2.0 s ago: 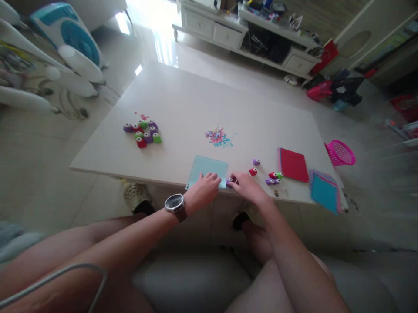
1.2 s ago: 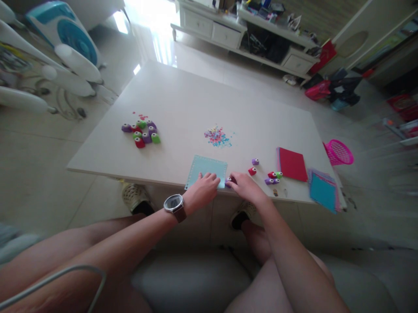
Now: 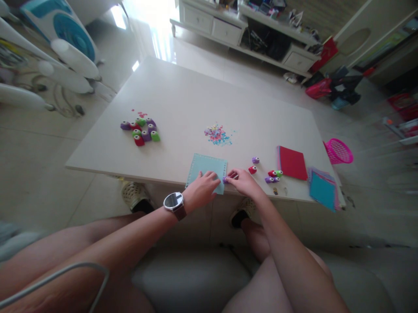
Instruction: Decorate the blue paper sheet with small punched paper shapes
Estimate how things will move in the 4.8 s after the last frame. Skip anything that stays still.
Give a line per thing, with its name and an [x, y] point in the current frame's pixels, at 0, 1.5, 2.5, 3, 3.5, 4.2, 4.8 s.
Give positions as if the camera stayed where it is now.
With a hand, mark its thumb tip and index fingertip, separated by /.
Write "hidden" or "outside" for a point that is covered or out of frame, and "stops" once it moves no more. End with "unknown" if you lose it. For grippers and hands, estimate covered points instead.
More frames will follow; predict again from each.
purple craft punch: [227, 180] [228, 177] [238, 175] [232, 177] [234, 176] [236, 177] [210, 169]
left hand: [214, 193]/[218, 187] [213, 192]/[227, 173] [212, 189]/[221, 179] [209, 188]/[218, 181] [209, 187]/[216, 182] [209, 189]/[215, 183] [213, 174]/[211, 168]
right hand: [225, 179]/[227, 179] [224, 178]/[229, 176] [238, 177]/[237, 176] [229, 181]/[222, 177] [231, 178]/[224, 175] [238, 179]/[232, 175] [215, 176]/[212, 170]

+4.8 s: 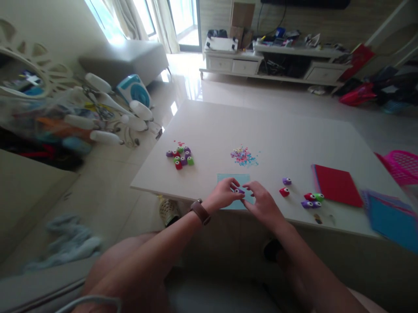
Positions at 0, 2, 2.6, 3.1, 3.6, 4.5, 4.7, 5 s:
purple craft punch: [239, 190] [187, 166] stops
purple craft punch: [307, 204] [307, 204] [307, 204] [307, 204] [291, 204] [264, 203] [260, 201] [257, 201]
right hand: [245, 198]/[241, 192] [243, 215]/[244, 201] [245, 216]/[247, 197] [270, 198]/[272, 194] [293, 205]/[294, 205] [266, 204]/[261, 204] [261, 203]/[258, 203] [256, 202]/[256, 204]

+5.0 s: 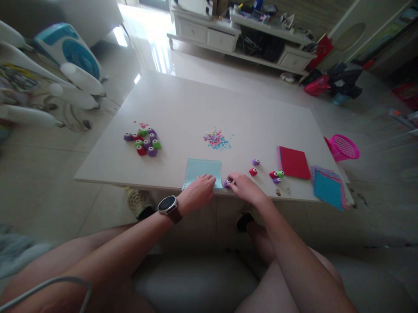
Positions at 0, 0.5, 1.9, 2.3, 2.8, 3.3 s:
left hand: [210, 189]/[213, 191] [210, 189]/[213, 191] [210, 193]/[215, 190] [209, 192]/[222, 176] [209, 191]/[222, 177] [207, 191]/[216, 183]
right hand: [227, 184]/[227, 185] [224, 183]/[226, 186] [221, 179]/[222, 179] [220, 178]/[220, 178] [220, 179]/[221, 177] [226, 179]/[225, 175]

